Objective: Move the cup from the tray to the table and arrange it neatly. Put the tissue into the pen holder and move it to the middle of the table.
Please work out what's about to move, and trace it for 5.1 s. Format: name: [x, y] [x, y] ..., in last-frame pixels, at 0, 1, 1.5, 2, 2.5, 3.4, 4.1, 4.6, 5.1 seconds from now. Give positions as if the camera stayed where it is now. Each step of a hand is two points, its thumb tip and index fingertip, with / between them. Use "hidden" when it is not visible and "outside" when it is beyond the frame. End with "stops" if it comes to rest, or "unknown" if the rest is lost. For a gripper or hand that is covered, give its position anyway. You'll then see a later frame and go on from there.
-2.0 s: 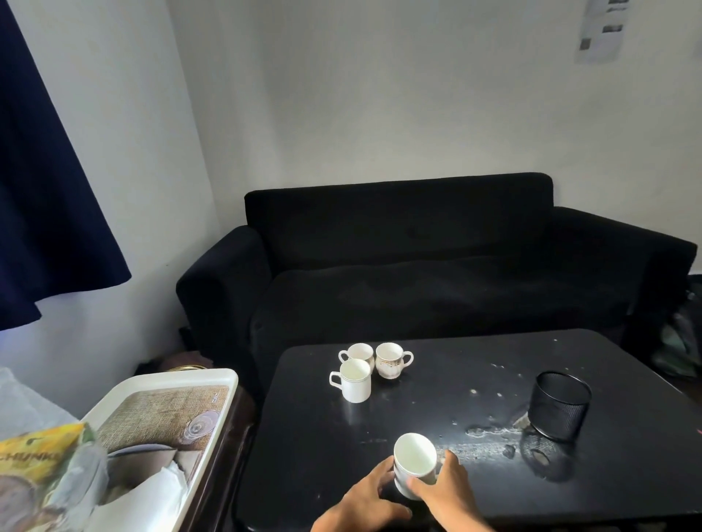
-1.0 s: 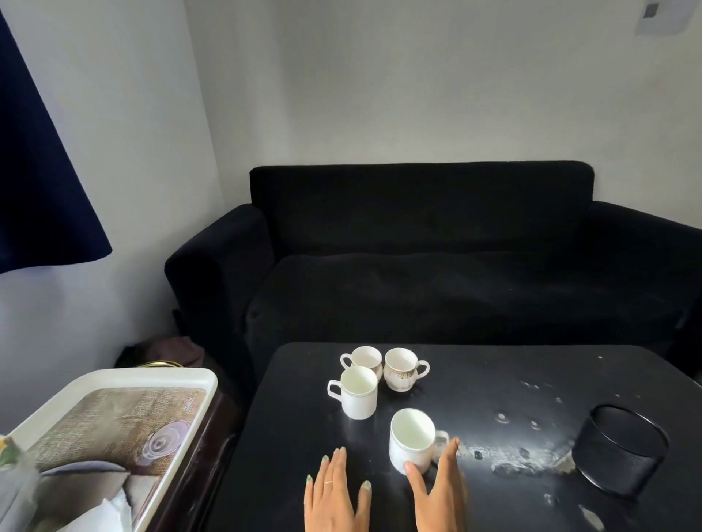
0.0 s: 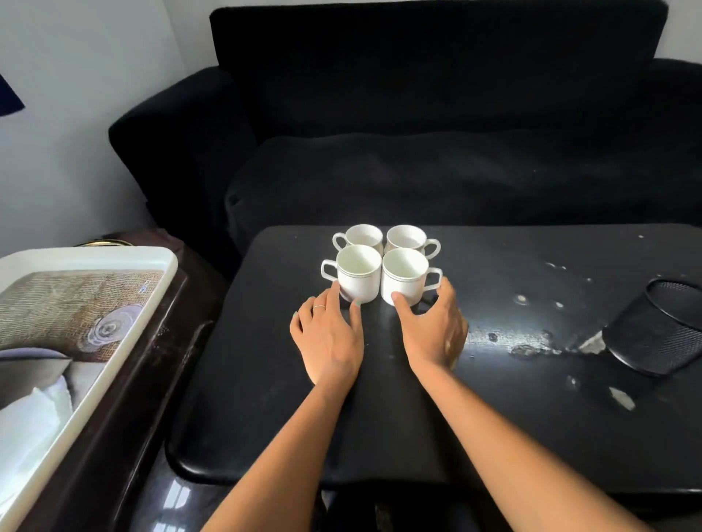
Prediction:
white tissues: [27, 433] [27, 433] [27, 433] [27, 433] [50, 401] [71, 340] [198, 343] [397, 358] [626, 328]
left hand: [350, 300]/[331, 280] [364, 321]/[314, 295] [326, 423]/[304, 356] [51, 470]/[8, 397] [40, 487]/[40, 464] [54, 450]/[22, 382] [124, 386]/[151, 376] [377, 388]/[402, 367] [629, 376]/[641, 382]
right hand: [398, 293]/[442, 277] [402, 327]/[432, 306] [349, 388]/[366, 338] [50, 475]/[72, 405] outside/[43, 394] [22, 388]/[43, 382] [142, 442]/[155, 383] [427, 410]/[420, 374] [698, 365]/[694, 367]

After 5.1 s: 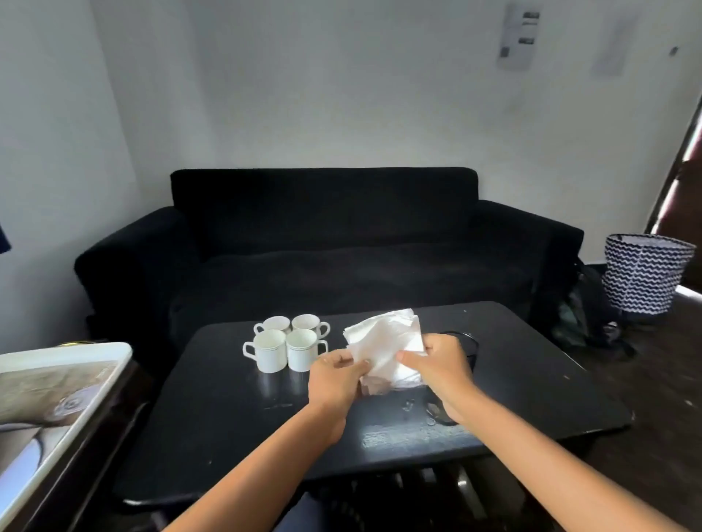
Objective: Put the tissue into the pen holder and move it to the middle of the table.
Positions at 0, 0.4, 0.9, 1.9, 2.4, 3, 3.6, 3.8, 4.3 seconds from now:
white tissues: [386, 349] [442, 332] [475, 315] [457, 341] [458, 338] [457, 342] [429, 348] [419, 349] [389, 331]
black mesh pen holder: [463, 349] [463, 349] [463, 349] [463, 349] [463, 349] [463, 349] [421, 360] [411, 358] [383, 341]
left hand: [369, 364]/[370, 365] [425, 338]/[425, 336] [456, 321]/[458, 317] [444, 333]/[436, 310] [445, 341]/[449, 324] [434, 370]/[423, 362] [403, 386]/[401, 359] [393, 381]/[383, 364] [369, 366]/[362, 346]
right hand: [398, 356]/[402, 359] [454, 349]/[464, 357] [478, 335]/[480, 336] [465, 341]/[477, 320] [463, 348]/[457, 341] [467, 389]/[477, 364] [421, 391]/[435, 371] [411, 390]/[429, 376] [376, 366]/[400, 349]

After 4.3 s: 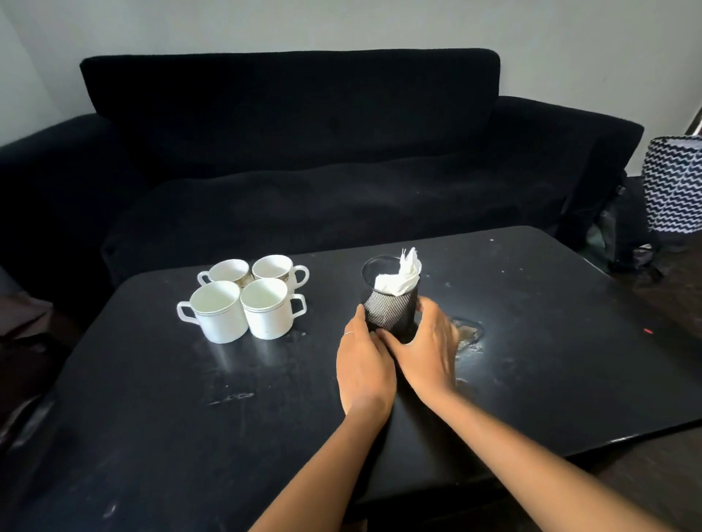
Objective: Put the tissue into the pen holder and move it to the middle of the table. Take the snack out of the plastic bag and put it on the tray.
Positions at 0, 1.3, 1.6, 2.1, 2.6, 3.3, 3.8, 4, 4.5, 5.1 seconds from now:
white tissues: [398, 280] [346, 240] stops
black mesh pen holder: [389, 297] [343, 256] stops
left hand: [369, 332]/[356, 300] [353, 294]/[312, 268] [344, 299]/[310, 273] [360, 348]/[346, 307] [304, 412]/[285, 343] outside unknown
right hand: [379, 330]/[413, 303] [374, 290]/[371, 253] [371, 287]/[378, 262] [376, 347]/[375, 316] [346, 401]/[321, 339] outside unknown

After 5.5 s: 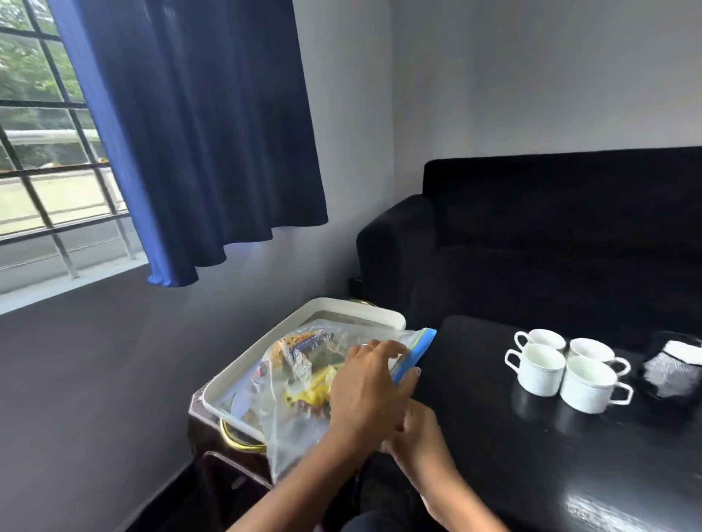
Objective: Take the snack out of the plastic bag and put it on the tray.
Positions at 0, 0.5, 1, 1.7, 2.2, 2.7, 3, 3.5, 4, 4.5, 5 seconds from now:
clear zip bag with blue seal: [324, 384] [316, 381] [319, 383] [318, 378] [318, 381] [314, 381] [312, 382] [315, 379] [322, 376] [325, 381] [341, 381]
yellow snack packet: [316, 389] [316, 392] [320, 393] [316, 395] [317, 398] [316, 399] [316, 398] [312, 397] [313, 397] [307, 398] [305, 399]
orange and purple snack packet: [301, 349] [315, 357] [313, 360] [308, 360] stops
left hand: [418, 363]/[406, 342] [409, 372]/[410, 376] [412, 388]/[411, 403] [413, 377]/[410, 381] [408, 389]/[406, 392] [402, 388]/[403, 393] [399, 388]/[400, 396] [404, 370]/[401, 374] [393, 393]/[393, 394] [389, 373]/[389, 374] [380, 394]/[380, 395]
right hand: [370, 431]/[363, 419] [423, 375]/[406, 388] [425, 384]/[418, 391] [420, 384]/[414, 399] [421, 393]/[420, 409] [422, 398]/[422, 415] [422, 398]/[421, 416] [408, 396]/[408, 405] [402, 403]/[408, 419] [385, 416]/[387, 420] [403, 408]/[407, 412]

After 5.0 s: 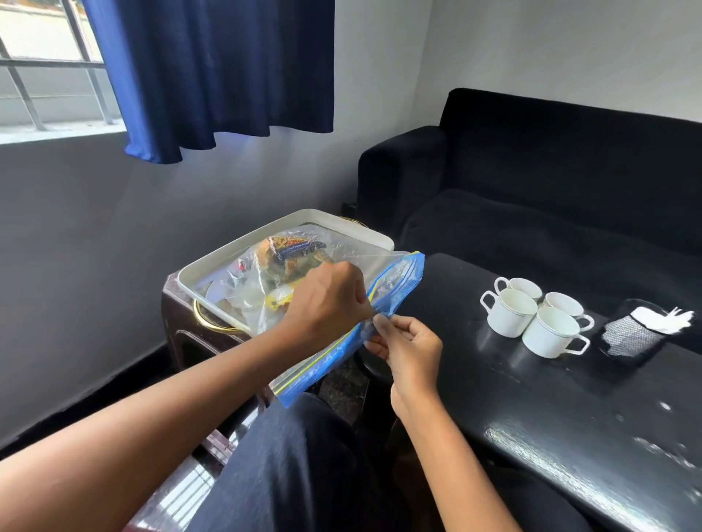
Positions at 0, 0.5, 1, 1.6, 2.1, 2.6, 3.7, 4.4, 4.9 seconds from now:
clear zip bag with blue seal: [318, 296] [319, 292] [321, 293] [329, 279] [338, 273] [347, 273] [309, 257] stops
yellow snack packet: [281, 297] [276, 302] hidden hidden [342, 290] [342, 285] [352, 273] [362, 255] [414, 196]
orange and purple snack packet: [287, 253] [286, 251] [285, 252] [279, 249] hidden hidden [230, 238] stops
left hand: [357, 301]/[356, 302] [356, 287]/[355, 288] [354, 306]/[349, 303] [347, 281]/[341, 278] [309, 281]/[299, 271] [313, 249]/[298, 260] [318, 245]/[300, 254] [309, 237]/[294, 251] [281, 234]/[271, 251]
right hand: [376, 318]/[379, 321] [355, 320]/[363, 326] [366, 326]/[371, 323] [348, 316]/[347, 324] [357, 339]/[360, 330] [371, 330]/[373, 324] [321, 290]/[349, 268] [348, 265]/[358, 229] [422, 208]/[437, 159]

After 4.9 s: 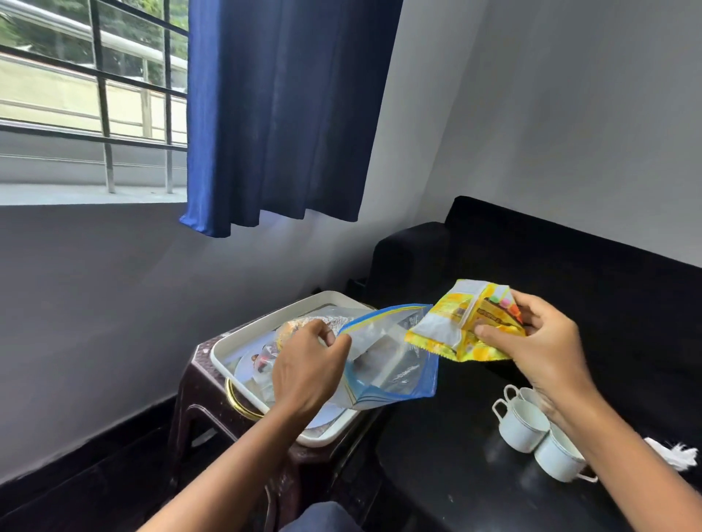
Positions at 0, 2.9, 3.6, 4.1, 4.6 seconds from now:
clear zip bag with blue seal: [362, 356] [358, 359] [325, 351] [287, 312] [286, 314]
yellow snack packet: [466, 321] hidden hidden [370, 332] [370, 332]
orange and purple snack packet: [294, 330] hidden [411, 343] [405, 358] [335, 354]
small green snack packet: hidden hidden [323, 354] [291, 322] [286, 325]
left hand: [338, 334]/[328, 350] [328, 319]/[323, 334] [273, 298]/[272, 317] [196, 265]/[201, 285] [201, 261]/[206, 279]
right hand: [471, 331]/[491, 296] [350, 340]/[348, 332] [468, 325]/[458, 322] [436, 320]/[435, 318] [360, 344]/[358, 345]

